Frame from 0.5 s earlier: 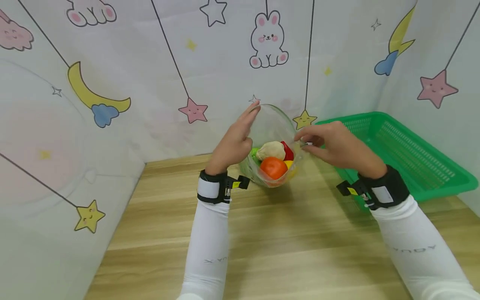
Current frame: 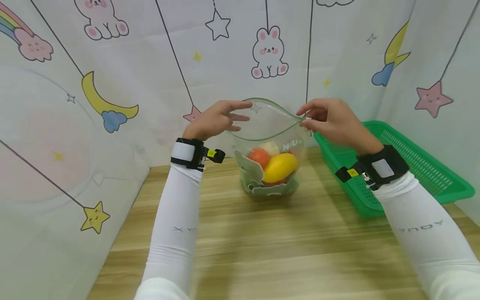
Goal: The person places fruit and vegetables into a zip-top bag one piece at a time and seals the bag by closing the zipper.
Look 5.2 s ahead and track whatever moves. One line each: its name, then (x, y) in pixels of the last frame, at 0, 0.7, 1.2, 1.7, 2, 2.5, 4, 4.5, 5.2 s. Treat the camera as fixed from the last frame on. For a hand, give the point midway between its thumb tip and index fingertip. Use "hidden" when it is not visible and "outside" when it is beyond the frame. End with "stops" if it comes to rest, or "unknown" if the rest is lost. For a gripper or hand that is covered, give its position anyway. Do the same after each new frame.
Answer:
left hand: (239, 115) (276, 104) (290, 115) (291, 114) (289, 115) (284, 117) (264, 121) (256, 123) (240, 126)
right hand: (294, 121) (288, 112) (290, 112) (295, 112) (297, 111) (299, 111) (307, 111) stops

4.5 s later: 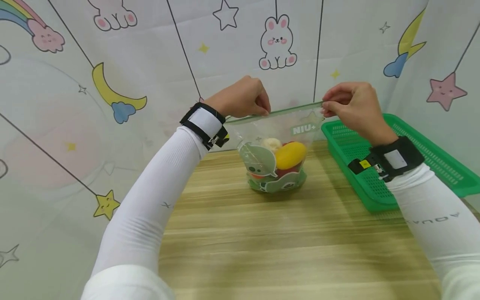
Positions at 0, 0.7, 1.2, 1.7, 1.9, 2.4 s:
left hand: (264, 116) (247, 119) (233, 118) (221, 120) (220, 115) unknown

